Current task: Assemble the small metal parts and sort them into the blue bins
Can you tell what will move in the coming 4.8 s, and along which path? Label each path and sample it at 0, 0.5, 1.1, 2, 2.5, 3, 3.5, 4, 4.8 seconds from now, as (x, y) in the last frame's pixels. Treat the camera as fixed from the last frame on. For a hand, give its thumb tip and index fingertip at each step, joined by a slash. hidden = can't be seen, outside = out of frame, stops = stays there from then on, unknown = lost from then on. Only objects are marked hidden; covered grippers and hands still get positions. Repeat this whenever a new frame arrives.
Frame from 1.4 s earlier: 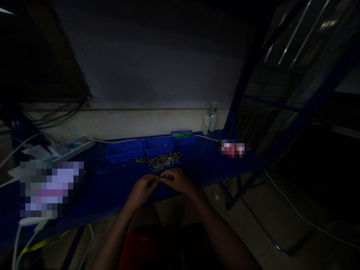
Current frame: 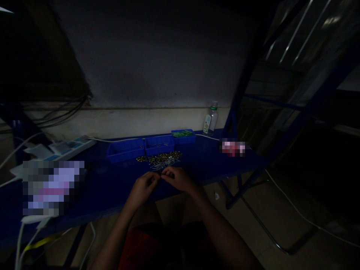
small metal pin assembly: hidden hidden hidden hidden hidden hidden (160, 166) (161, 174) (161, 173)
left hand: (159, 179)/(160, 180) (160, 181)/(161, 182) (135, 146)/(130, 143) (160, 175)/(163, 170) (158, 175)/(161, 175) (156, 169)/(157, 170) (153, 170)/(151, 168) (159, 177)/(159, 178) (160, 175)/(161, 174)
right hand: (163, 178)/(162, 175) (162, 178)/(162, 176) (169, 170)/(168, 167) (166, 172)/(165, 171) (165, 175)/(163, 172) (164, 176)/(162, 171) (161, 176)/(161, 167) (164, 175)/(161, 175) (165, 172)/(163, 174)

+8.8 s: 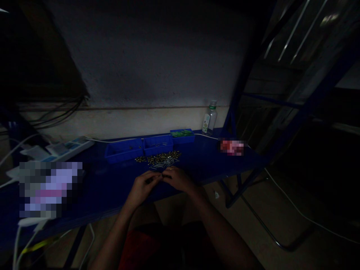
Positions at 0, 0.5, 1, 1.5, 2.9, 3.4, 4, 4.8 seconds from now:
small metal pin assembly: hidden hidden hidden hidden hidden (165, 168) (159, 175) (162, 174)
left hand: (162, 179)/(163, 177) (159, 177)/(160, 176) (161, 178)/(162, 177) (162, 180)/(164, 177) (152, 144)/(151, 142) (148, 172)/(151, 167) (157, 176)/(159, 177) (160, 176)/(161, 175)
right hand: (162, 179)/(164, 180) (165, 172)/(163, 172) (162, 179)/(163, 180) (164, 179)/(164, 181) (169, 166)/(167, 168) (167, 171)/(166, 172) (162, 176)/(162, 175) (163, 175)/(162, 177)

